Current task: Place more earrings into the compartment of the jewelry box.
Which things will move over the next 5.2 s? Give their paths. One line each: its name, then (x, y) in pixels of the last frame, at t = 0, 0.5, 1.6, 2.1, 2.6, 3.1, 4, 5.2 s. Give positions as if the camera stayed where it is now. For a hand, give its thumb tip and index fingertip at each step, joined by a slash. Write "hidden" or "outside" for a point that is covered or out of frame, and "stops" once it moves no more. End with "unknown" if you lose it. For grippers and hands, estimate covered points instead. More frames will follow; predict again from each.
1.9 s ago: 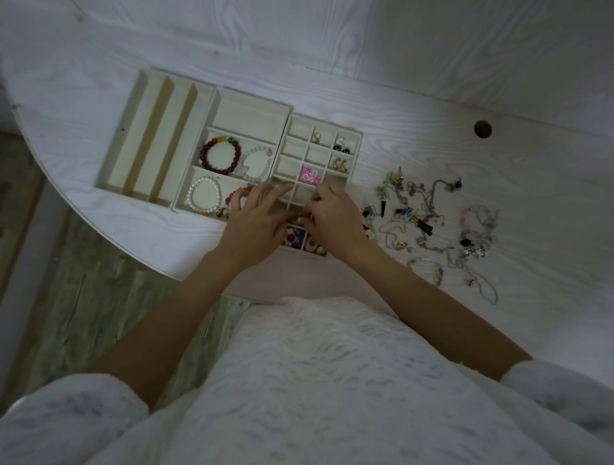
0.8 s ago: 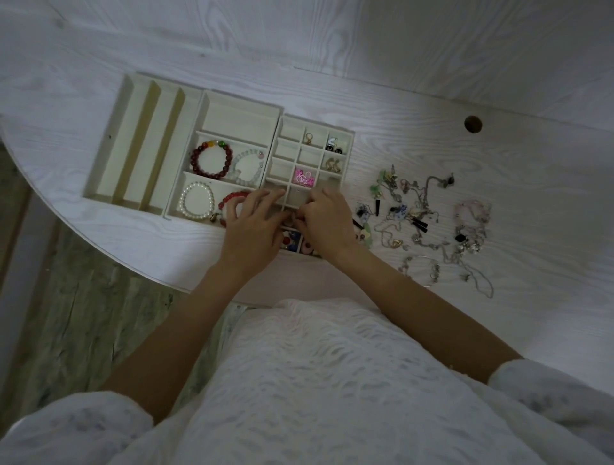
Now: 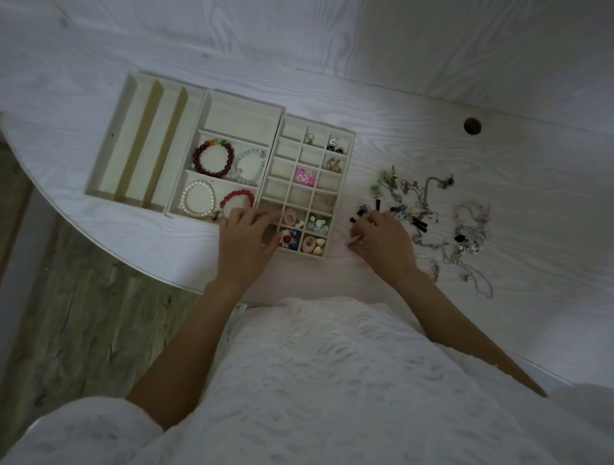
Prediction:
pink oval earring: (356, 239) (330, 210) (295, 217) stops
pale green dangling earring: hidden hidden hidden (367, 230) (367, 230) (367, 230) (367, 230) (386, 236)
left hand: (279, 233)/(276, 216) (278, 228)/(276, 215) (278, 222)/(273, 218) (287, 214)/(287, 216) (276, 223)/(282, 218) (293, 215)/(283, 209) (294, 213)/(283, 218) (365, 247)/(367, 233)
right hand: (353, 245)/(359, 237) (324, 211)/(328, 216) (313, 209)/(306, 204) (294, 213)/(303, 215) (300, 210)/(306, 209) (307, 209)/(309, 209) (304, 225)/(307, 227) (391, 241)/(394, 240)

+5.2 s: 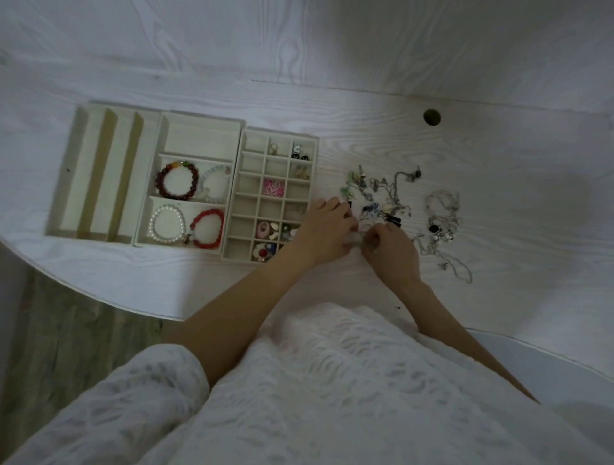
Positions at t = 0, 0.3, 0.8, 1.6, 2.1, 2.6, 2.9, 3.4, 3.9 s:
pale green dangling earring: (361, 237) (369, 237) (313, 220) (246, 218) (296, 201) (296, 206) (293, 205) (296, 202) (301, 203)
left hand: (342, 250)/(343, 236) (348, 236)/(348, 234) (291, 219)/(291, 212) (228, 227)/(228, 226) (282, 212)/(286, 205) (281, 214)/(288, 206) (287, 211)/(284, 207) (289, 198)/(288, 192) (286, 204)/(283, 200)
right hand: (368, 240)/(370, 239) (375, 257)/(374, 238) (312, 222)/(313, 226) (260, 217)/(260, 216) (313, 201)/(307, 195) (311, 209)/(310, 207) (303, 205)/(304, 203) (298, 211)/(298, 198) (317, 196)/(315, 199)

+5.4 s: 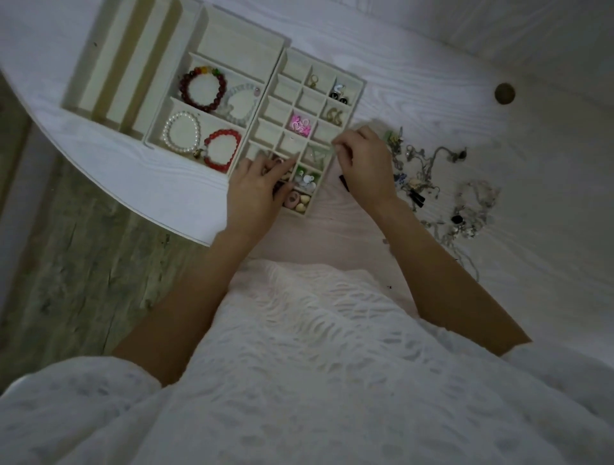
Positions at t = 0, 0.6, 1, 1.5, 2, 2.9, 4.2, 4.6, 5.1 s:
pale green dangling earring: (329, 151) (339, 144) (334, 127) (330, 125) (326, 129) (322, 134) stops
pale green dangling earring: hidden hidden hidden hidden hidden hidden (384, 118) (347, 124) (326, 128)
left hand: (289, 179)/(290, 156) (287, 181)/(288, 158) (300, 167)/(304, 160) (303, 161)/(305, 157) (307, 160)/(305, 157) (301, 162)/(302, 154) (297, 163)/(298, 154) (296, 168)/(309, 158) (297, 165)/(301, 157)
right hand: (341, 143)/(336, 142) (343, 135)/(338, 133) (342, 123)/(342, 118) (335, 126)/(335, 122) (333, 133)/(329, 126) (327, 129)/(323, 134) (387, 131)/(389, 128) (348, 122)/(350, 120) (331, 125)/(331, 121)

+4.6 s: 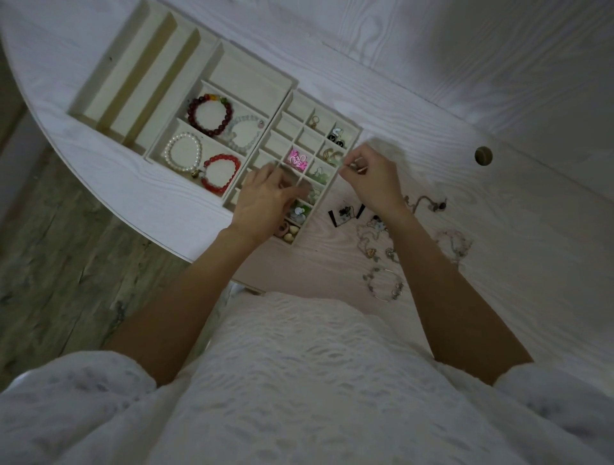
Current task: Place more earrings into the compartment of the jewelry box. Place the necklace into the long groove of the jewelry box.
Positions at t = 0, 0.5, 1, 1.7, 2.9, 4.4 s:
pale green dangling earring: (341, 168) (321, 169) stops
silver chain necklace with dark pendant: (423, 199) (423, 199) (423, 199) (423, 199) (425, 202) (418, 226)
left hand: (288, 199)/(302, 191) (290, 197)/(295, 190) (307, 169)/(301, 167) (308, 160)/(306, 157) (311, 218)/(318, 198) (366, 202)/(374, 213)
right hand: (342, 165)/(344, 163) (326, 165)/(327, 161) (343, 179)/(345, 166) (330, 168)/(325, 159) (433, 207)/(429, 199) (431, 232)/(425, 227)

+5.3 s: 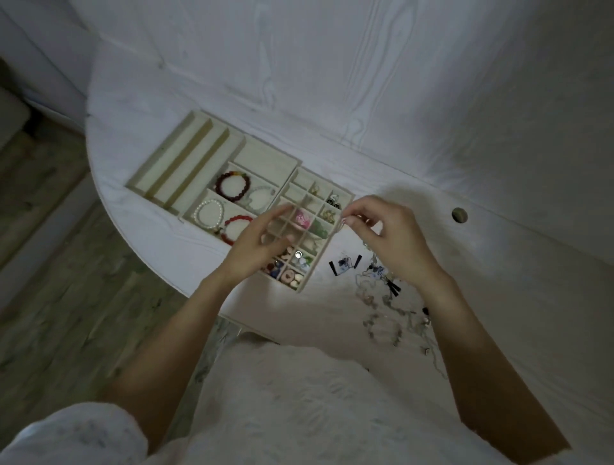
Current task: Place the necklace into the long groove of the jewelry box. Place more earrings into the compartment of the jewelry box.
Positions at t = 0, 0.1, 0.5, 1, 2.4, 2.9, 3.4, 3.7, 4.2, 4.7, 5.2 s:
silver chain necklace with dark pendant: (339, 226) (296, 209) (217, 144) (207, 159) (209, 169) (209, 172) (213, 174) (220, 163) stops
left hand: (294, 236)/(296, 211) (293, 224)/(293, 187) (198, 180)/(212, 184) (174, 202)/(172, 196) (180, 199)/(182, 206) (175, 199)/(177, 204) (174, 203)/(174, 214) (187, 189)/(187, 183) (321, 271)/(330, 257) (322, 284)/(337, 272) (330, 276)/(333, 276)
right hand: (348, 218)/(341, 215) (302, 203)/(296, 197) (231, 122)/(230, 116) (227, 137)/(227, 134) (242, 137)/(232, 139) (243, 141)/(232, 140) (242, 142)/(232, 142) (251, 136)/(238, 132) (380, 285)/(380, 268) (392, 264)/(391, 262) (362, 275)/(366, 271)

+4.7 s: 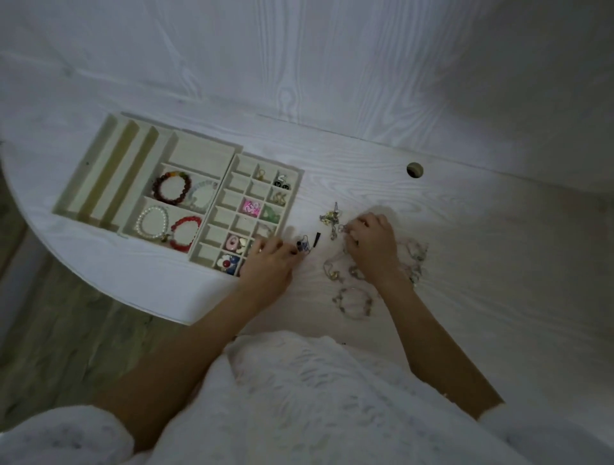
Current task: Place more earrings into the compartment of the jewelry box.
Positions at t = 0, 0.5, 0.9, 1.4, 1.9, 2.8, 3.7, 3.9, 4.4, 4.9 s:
blue earring with black bars: (304, 244) (305, 245) (317, 238) (250, 223) (238, 224) stops
blue earring with black bars: (367, 253) (367, 253) (367, 253) (367, 253) (367, 253) (367, 253) (367, 253) (367, 253) (358, 244) (318, 245)
left hand: (286, 271)/(298, 256) (291, 261)/(295, 260) (292, 258)/(289, 253) (195, 253)/(192, 241) (192, 250)/(191, 241) (229, 239)/(228, 229) (239, 239)/(243, 229) (269, 265)/(264, 247) (265, 261)/(269, 240) (250, 245)/(251, 229)
right hand: (352, 236)/(351, 234) (326, 253)/(327, 249) (319, 234)/(324, 234) (251, 213)/(250, 210) (244, 215)/(239, 213) (262, 234)/(257, 227) (302, 233)/(298, 230) (367, 250)/(368, 246) (358, 246)/(360, 247) (316, 233)/(314, 233)

